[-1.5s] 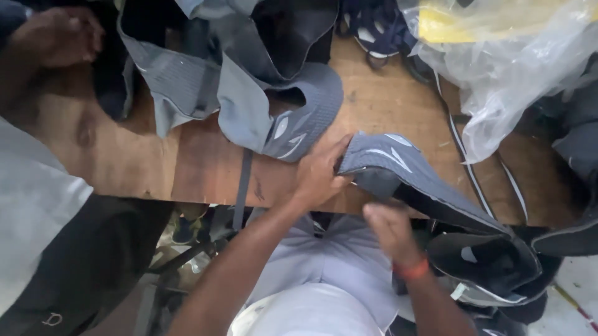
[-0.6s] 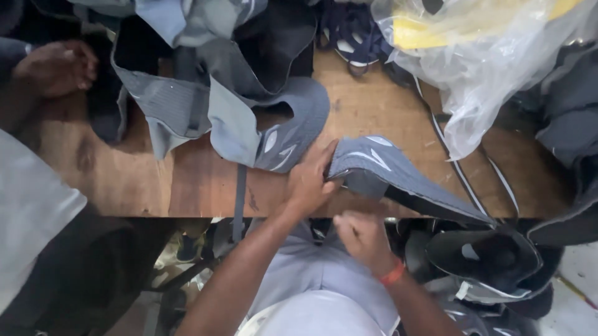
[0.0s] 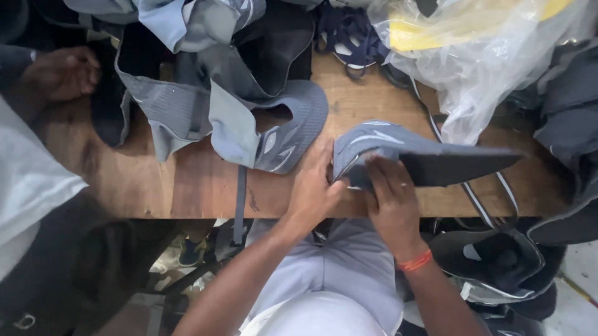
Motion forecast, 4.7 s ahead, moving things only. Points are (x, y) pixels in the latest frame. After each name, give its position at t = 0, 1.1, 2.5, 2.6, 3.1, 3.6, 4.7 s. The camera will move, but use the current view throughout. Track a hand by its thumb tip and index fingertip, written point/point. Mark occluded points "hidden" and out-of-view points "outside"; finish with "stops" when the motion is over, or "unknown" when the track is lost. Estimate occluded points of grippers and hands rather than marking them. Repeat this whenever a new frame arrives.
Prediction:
grey shoe upper with white logo: (402, 152) (343, 162) (347, 162) (353, 158) (370, 153) (424, 162) (379, 213)
left hand: (343, 178)/(329, 137) (324, 180)/(330, 164) (313, 190)/(312, 190) (319, 192)/(324, 184) (323, 157)/(330, 123) (402, 228)/(390, 201) (362, 267)/(373, 251)
right hand: (370, 190)/(372, 163) (336, 187)/(339, 158) (368, 198)/(362, 173) (368, 195)/(359, 178) (354, 197)/(352, 171) (430, 187)/(435, 148) (471, 168)/(435, 193)

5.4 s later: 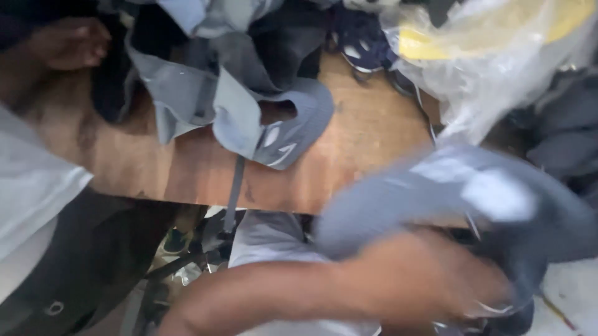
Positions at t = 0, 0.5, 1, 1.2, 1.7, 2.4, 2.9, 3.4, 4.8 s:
grey shoe upper with white logo: (276, 126) (267, 119) (361, 230) (358, 235) (348, 202) (320, 148) (339, 129) (341, 135) (347, 119)
left hand: (468, 308)/(499, 296) (302, 139)/(288, 133) (354, 219)/(337, 216) (341, 205)/(338, 183) (284, 139)/(272, 105) (330, 182)/(324, 146) (327, 155)/(330, 140) (324, 172)/(331, 157) (350, 152)/(347, 135)
right hand: (355, 180)/(352, 194) (346, 188)/(353, 201) (381, 209)/(406, 182) (375, 214)/(374, 188) (377, 176)/(384, 146) (318, 193)/(308, 180) (348, 167)/(352, 164) (356, 167)/(351, 160) (353, 136)/(346, 132)

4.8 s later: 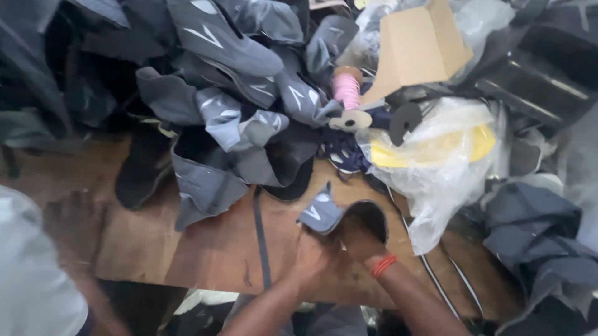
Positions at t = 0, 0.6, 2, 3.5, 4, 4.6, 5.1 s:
grey shoe upper with white logo: (338, 213) (347, 231) (337, 238) (348, 237) (355, 238) (345, 228) (298, 217)
left hand: (343, 241)/(340, 226) (360, 257)/(368, 226) (319, 281)/(331, 265) (331, 284)/(332, 280) (331, 286)/(347, 259) (343, 270)/(344, 267) (306, 230)/(305, 230)
right hand: (343, 228)/(337, 225) (356, 251)/(355, 239) (344, 263)/(339, 243) (361, 258)/(364, 247) (366, 271)/(361, 254) (316, 258)/(326, 235) (323, 238)/(322, 238)

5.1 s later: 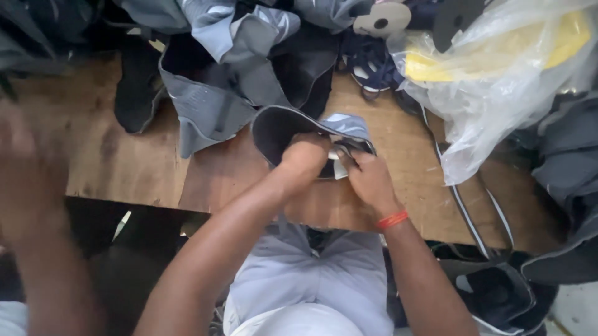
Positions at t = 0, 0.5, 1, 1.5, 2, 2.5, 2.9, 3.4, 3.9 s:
grey shoe upper with white logo: (313, 133) (335, 158) (349, 155) (342, 150) (342, 163) (336, 152) (360, 164) (363, 151) (349, 155)
left hand: (323, 146)/(323, 146) (343, 165)/(350, 149) (356, 149)/(359, 142) (354, 146)/(360, 136) (334, 180)/(340, 152) (330, 171)/(334, 152) (348, 201)/(351, 184) (356, 184)/(365, 170) (341, 178)/(349, 149)
right hand: (341, 155)/(341, 154) (356, 179)/(349, 163) (370, 169)/(372, 159) (366, 174)/(367, 165) (340, 201)/(349, 176) (322, 203)/(338, 166) (358, 184)/(357, 172) (362, 193)/(364, 181) (346, 204)/(351, 173)

